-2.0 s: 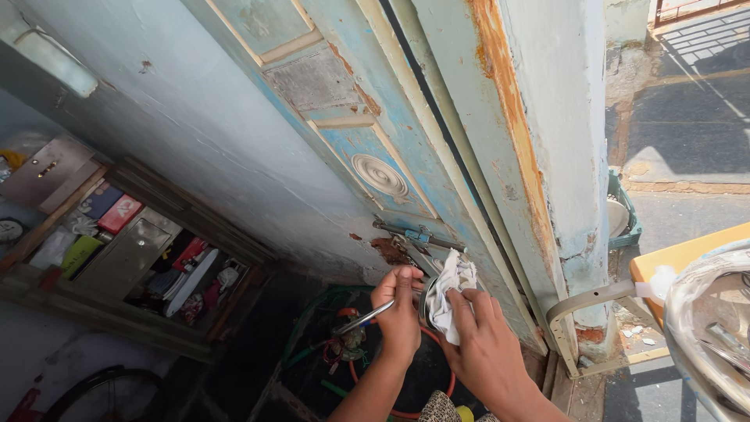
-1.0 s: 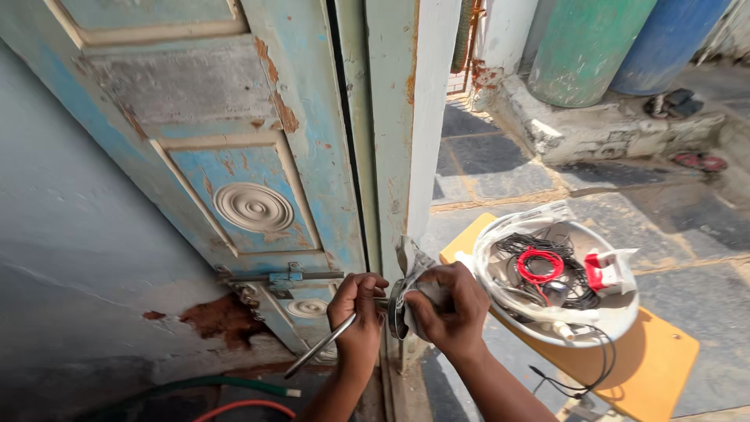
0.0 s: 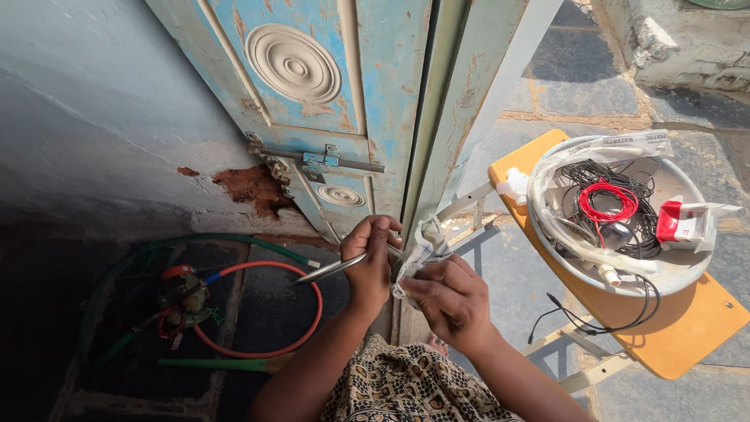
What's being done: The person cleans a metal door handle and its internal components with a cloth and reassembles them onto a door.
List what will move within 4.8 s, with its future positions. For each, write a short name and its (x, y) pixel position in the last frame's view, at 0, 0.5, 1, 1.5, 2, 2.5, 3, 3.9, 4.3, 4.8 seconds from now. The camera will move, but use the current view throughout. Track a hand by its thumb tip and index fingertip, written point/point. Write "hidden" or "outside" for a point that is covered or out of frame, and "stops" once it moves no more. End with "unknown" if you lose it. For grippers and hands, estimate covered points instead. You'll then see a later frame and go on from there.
chrome ring handle with round base: (346, 264) (346, 255) (379, 235) (362, 257) (353, 259) (424, 210) (402, 212) (395, 214) (394, 210) (408, 223)
white checked cloth: (422, 252) (424, 239) (486, 281) (448, 216) (442, 284) (437, 270) (418, 269) (411, 275) (411, 294) (426, 246)
left hand: (383, 218)/(397, 226) (394, 226)/(411, 234) (398, 195)/(412, 200) (409, 210)/(413, 194) (413, 210)/(413, 204) (389, 233)/(420, 232) (392, 233)/(408, 247) (394, 248)/(410, 253) (397, 248)/(410, 254) (407, 258)/(407, 269)
right hand: (413, 287)/(413, 278) (437, 285)/(411, 269) (482, 252)/(474, 237) (466, 221)/(447, 217) (432, 227)/(421, 216) (454, 253)/(449, 239) (431, 263)/(426, 250) (395, 295)/(408, 265) (425, 311)/(403, 287) (426, 278)/(424, 246)

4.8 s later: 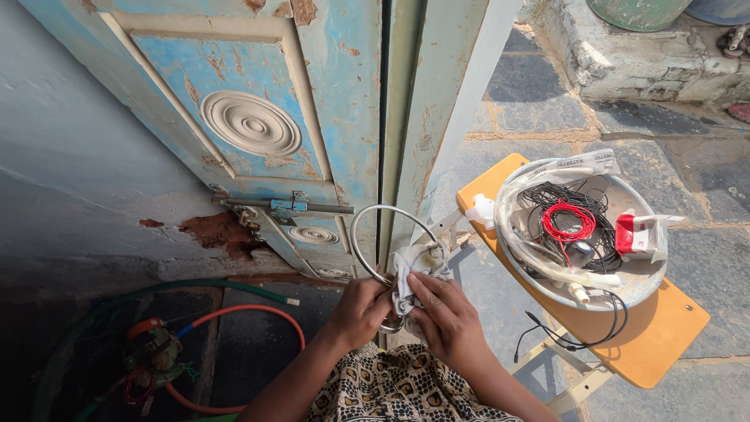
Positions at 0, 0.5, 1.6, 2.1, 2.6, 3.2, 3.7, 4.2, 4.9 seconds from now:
chrome ring handle with round base: (394, 252) (397, 261) (396, 279) (387, 271) (409, 266) (413, 285) (430, 283) (428, 282) (438, 275)
white checked cloth: (416, 275) (419, 321) (433, 328) (437, 316) (428, 308) (457, 313) (481, 299) (441, 290) (458, 276)
left hand: (396, 288)/(397, 298) (398, 293)/(388, 307) (392, 268)/(395, 297) (357, 249)/(356, 248) (422, 292)/(412, 276) (401, 295)/(390, 294) (409, 307)/(408, 272) (424, 265)/(415, 282) (406, 269)/(400, 297)
right hand: (419, 308)/(414, 276) (415, 298)/(418, 298) (432, 321)/(426, 314) (441, 286)/(452, 290) (424, 305)/(435, 294) (467, 304)/(467, 284) (495, 260)/(486, 266) (452, 284)/(447, 258) (473, 266)/(470, 261)

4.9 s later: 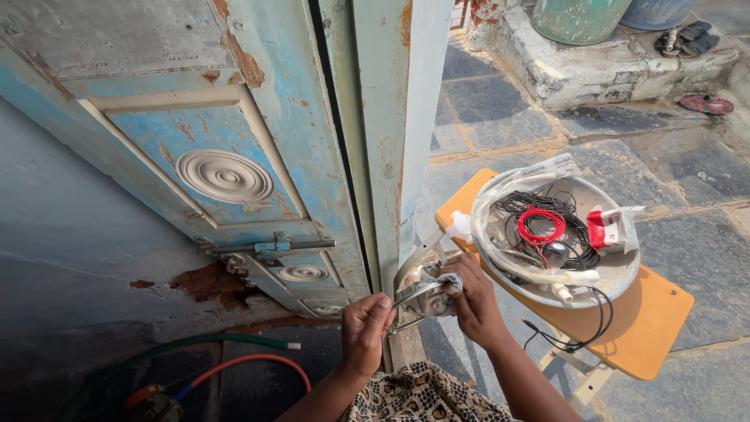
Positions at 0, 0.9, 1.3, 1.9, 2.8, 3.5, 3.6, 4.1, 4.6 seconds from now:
chrome ring handle with round base: (416, 298) (384, 286) (419, 291) (422, 277) (395, 295) (429, 243) (432, 245) (435, 247) (419, 248)
white checked cloth: (434, 295) (416, 300) (440, 279) (449, 267) (404, 259) (609, 311) (606, 314) (596, 301) (588, 299)
left hand: (384, 299)/(385, 328) (325, 263)/(336, 289) (406, 275)/(398, 299) (402, 272)/(403, 301) (384, 273)/(380, 299) (398, 243)/(393, 266) (400, 242)/(396, 264) (400, 247)/(397, 268) (393, 250)/(396, 267)
right hand: (444, 283)/(443, 279) (449, 276)/(429, 282) (452, 264)/(447, 260) (467, 253)/(451, 249) (425, 263)/(412, 238) (645, 330)/(646, 315) (642, 335)/(645, 324) (608, 323)/(615, 320) (597, 314)/(616, 321)

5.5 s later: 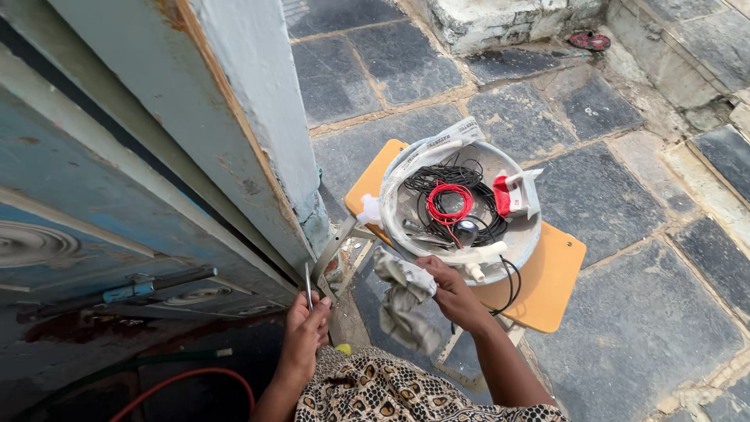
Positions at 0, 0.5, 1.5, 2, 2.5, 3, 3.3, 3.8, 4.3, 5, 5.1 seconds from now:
chrome ring handle with round base: (311, 287) (324, 307) (307, 308) (300, 304) (292, 300) (303, 300) (310, 301) (322, 301) hidden hidden hidden
white checked cloth: (405, 299) (393, 302) (376, 257) (366, 337) (387, 342) (461, 343) (482, 395) (469, 355) (369, 362) (377, 360) (377, 379)
white plastic junction box: (369, 211) (369, 211) (385, 215) (334, 301) (325, 317) (341, 322) (342, 330) (353, 339) stops
left hand: (325, 299)/(318, 302) (327, 306)/(322, 310) (322, 317)/(321, 324) (357, 312)/(338, 282) (320, 313)/(319, 292) (333, 314)/(339, 301) (328, 320)/(337, 305) (342, 327)/(339, 305) (340, 328)/(364, 313) (336, 320)/(364, 317) (327, 321)/(345, 308)
right hand: (427, 291)/(407, 271) (401, 298)/(395, 296) (381, 240)/(382, 222) (370, 327)/(363, 315) (412, 355)/(401, 340) (440, 388)/(440, 374) (470, 358)/(462, 340) (454, 363)/(460, 336) (358, 386)/(370, 340) (373, 389)/(391, 346) (366, 415)/(361, 393)

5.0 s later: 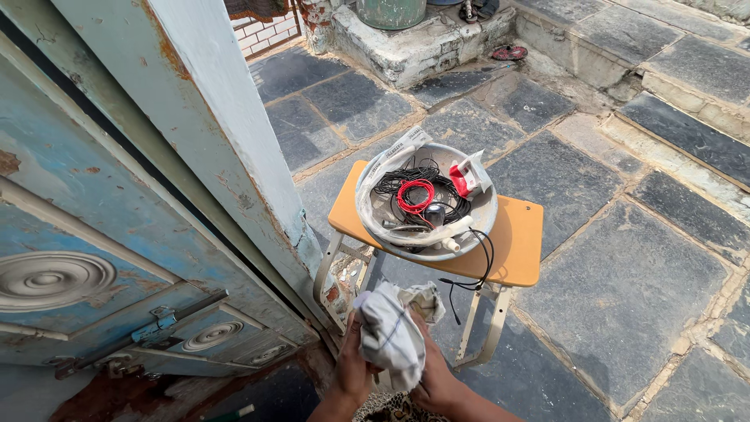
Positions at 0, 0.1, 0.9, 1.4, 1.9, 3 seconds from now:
white checked cloth: (396, 328) (402, 346) (388, 321) (392, 318) (412, 333) (448, 302)
white plastic junction box: (366, 316) (366, 316) (354, 317) (385, 352) (361, 328) (404, 316)
left hand: (353, 317)/(379, 311) (346, 320)/(359, 309) (340, 319)/(360, 304) (373, 319)/(385, 309) (334, 317)/(366, 312) (377, 309)/(405, 312)
right hand: (401, 356)/(403, 312) (404, 380)/(392, 360) (392, 358)/(379, 339) (407, 355)/(393, 332) (411, 365)/(410, 373) (443, 312)/(444, 308)

